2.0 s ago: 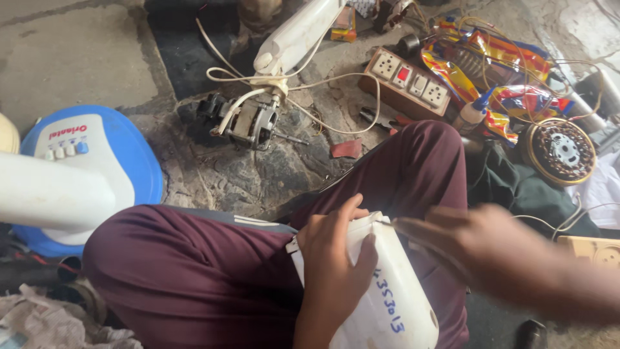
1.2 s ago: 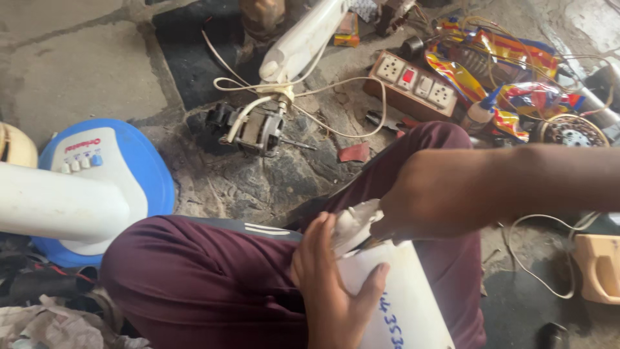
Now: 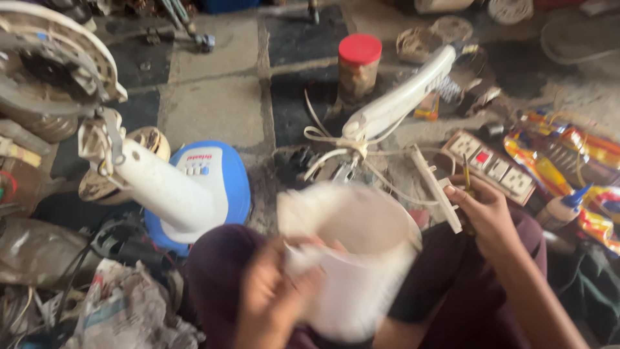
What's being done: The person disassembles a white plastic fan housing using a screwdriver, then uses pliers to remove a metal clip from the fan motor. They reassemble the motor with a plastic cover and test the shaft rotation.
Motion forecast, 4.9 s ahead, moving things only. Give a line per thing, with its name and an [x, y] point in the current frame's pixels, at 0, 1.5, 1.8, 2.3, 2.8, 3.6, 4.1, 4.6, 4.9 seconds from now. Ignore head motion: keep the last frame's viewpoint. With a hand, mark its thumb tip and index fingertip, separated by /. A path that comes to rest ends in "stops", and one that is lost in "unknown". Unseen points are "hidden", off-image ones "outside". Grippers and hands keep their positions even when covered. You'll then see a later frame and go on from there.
white plastic motor housing: [351, 260] [298, 159] stops
round white slotted cover plate: [434, 188] [396, 186] [387, 178] [369, 182] [373, 180] [375, 183] [401, 174] [423, 187] [421, 188]
yellow-handled screwdriver: [467, 176] [435, 191] [424, 180] [405, 179] [412, 176] [414, 184] [431, 187] [433, 186] [434, 180]
fan motor with white arm and cord: [327, 170] [342, 171] [354, 184] [347, 186] [349, 182] [358, 188] [358, 189] [358, 190] [365, 192]
left hand: [311, 269]/[309, 241] [324, 161]/[338, 175] [335, 176]/[357, 185] [338, 182]/[364, 181] [337, 183]/[361, 186] [342, 189]/[369, 188] [340, 187]/[366, 195] [344, 189]/[366, 198] [351, 194]/[364, 200]
right hand: [449, 192]/[444, 183] [407, 196]/[409, 174] [398, 192]/[410, 161] [376, 191]/[392, 157] [380, 187]/[401, 149] [384, 196]/[392, 176] [412, 187]/[416, 166] [429, 189]/[435, 174] [437, 188]/[444, 175]

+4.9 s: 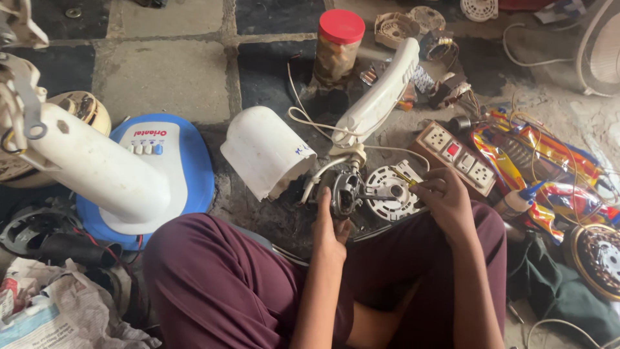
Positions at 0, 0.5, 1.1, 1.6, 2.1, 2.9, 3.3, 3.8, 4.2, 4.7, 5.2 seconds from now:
yellow-handled screwdriver: [411, 181] [417, 206] [451, 174] [438, 188] [462, 190] [395, 200] [395, 198] [397, 212] [395, 207] [399, 210] [398, 211]
fan motor with white arm and cord: [342, 191] [344, 197] [364, 204] [364, 204] [364, 204] [350, 193] [348, 191] [349, 193] [344, 191] [347, 194] [354, 194]
left hand: [326, 192]/[337, 198] [335, 213]/[337, 218] [427, 241]/[416, 230] [461, 209]/[440, 199] [423, 262]/[417, 227] [341, 220]/[348, 171] [342, 219]/[349, 168] [340, 219]/[348, 169] [337, 216]/[344, 166] [340, 218]/[346, 169] [344, 217]/[353, 171]
right hand: [414, 189]/[421, 176] [414, 207]/[415, 197] [456, 182]/[463, 175] [441, 189]/[449, 180] [471, 180]/[467, 173] [393, 210]/[396, 212] [393, 212]/[397, 201] [405, 220]/[398, 210] [404, 215]/[398, 207] [406, 217]/[400, 208] [406, 218]/[403, 213]

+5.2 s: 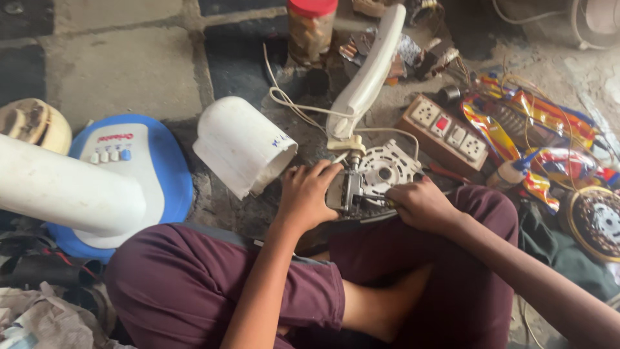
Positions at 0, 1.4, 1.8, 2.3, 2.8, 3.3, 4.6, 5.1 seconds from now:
fan motor with white arm and cord: [342, 191] [337, 189] [338, 186] [335, 185] [329, 186] [330, 177] [311, 181] [307, 190]
red-handled pliers: [436, 172] [436, 172] [436, 178] [451, 195] [474, 222] [443, 216] [410, 232] [401, 239]
left hand: [334, 214]/[338, 165] [332, 216]/[333, 163] [333, 215]/[336, 159] [331, 216]/[333, 161] [326, 213]/[329, 158] [323, 207]/[327, 153] [301, 199]/[285, 158] [304, 192]/[310, 197]
right hand: [398, 207]/[395, 202] [529, 263]/[535, 255] [428, 189]/[450, 167] [440, 183]/[452, 175] [477, 233]/[473, 238] [453, 237]/[442, 239] [411, 255]/[416, 255] [402, 266]/[401, 254]

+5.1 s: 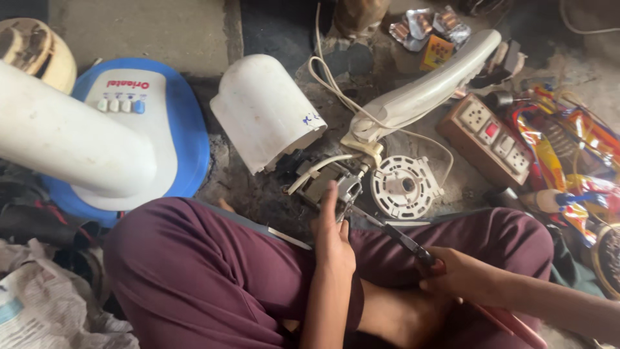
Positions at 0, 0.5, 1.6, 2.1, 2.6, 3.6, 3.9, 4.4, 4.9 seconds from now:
red-handled pliers: [436, 264] [420, 255] [418, 261] [420, 263] [421, 265] [418, 264] [417, 264] [427, 270] [422, 267]
left hand: [328, 187]/[328, 191] [315, 186]/[324, 185] [314, 187]/[313, 197] [312, 186]/[311, 201] [311, 187]/[313, 201] [311, 186]/[314, 198] [308, 185]/[311, 197] [310, 186]/[311, 201] [312, 187]/[308, 204]
right hand: [419, 284]/[419, 271] [428, 267]/[425, 240] [427, 271]/[421, 247] [431, 275]/[426, 256] [430, 280]/[429, 259] [425, 273]/[422, 249] [424, 279]/[422, 255] [428, 290]/[423, 276] [421, 285]/[417, 263]

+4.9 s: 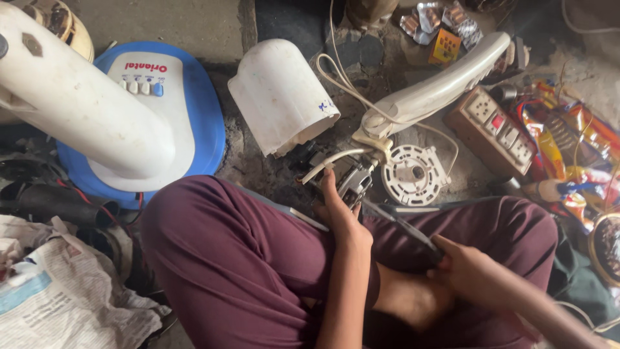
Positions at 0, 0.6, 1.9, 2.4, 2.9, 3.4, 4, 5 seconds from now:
red-handled pliers: [436, 252] [552, 278] hidden hidden hidden hidden hidden hidden
right hand: [430, 271]/[427, 250] [522, 290]/[514, 267] [406, 216]/[396, 230] [398, 213]/[400, 219] [391, 212]/[393, 220] [392, 204]/[399, 229] [387, 203]/[391, 232] [389, 205]/[400, 228]

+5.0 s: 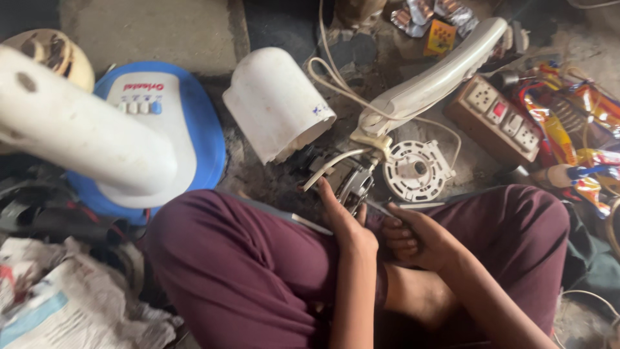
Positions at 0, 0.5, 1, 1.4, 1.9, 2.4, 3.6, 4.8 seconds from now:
round white slotted cover plate: [417, 171] [417, 171] [417, 171] [417, 171] [417, 171] [417, 171] [417, 171] [474, 177]
fan motor with white arm and cord: [348, 180] [342, 181] [339, 177] [338, 178] [341, 185] [336, 184] [341, 191] [338, 185]
left hand: [321, 184]/[326, 186] [314, 195]/[325, 193] [375, 207]/[378, 195] [382, 201]/[380, 199] [378, 211]/[379, 197] [383, 198]/[381, 204] [378, 215]/[383, 206] [371, 216]/[371, 207]
right hand: [391, 206]/[404, 228] [397, 224]/[398, 228] [425, 210]/[408, 236] [447, 226]/[433, 239] [396, 142]/[391, 140] [402, 223]/[399, 216] [484, 237]/[485, 226] [475, 189]/[490, 172]

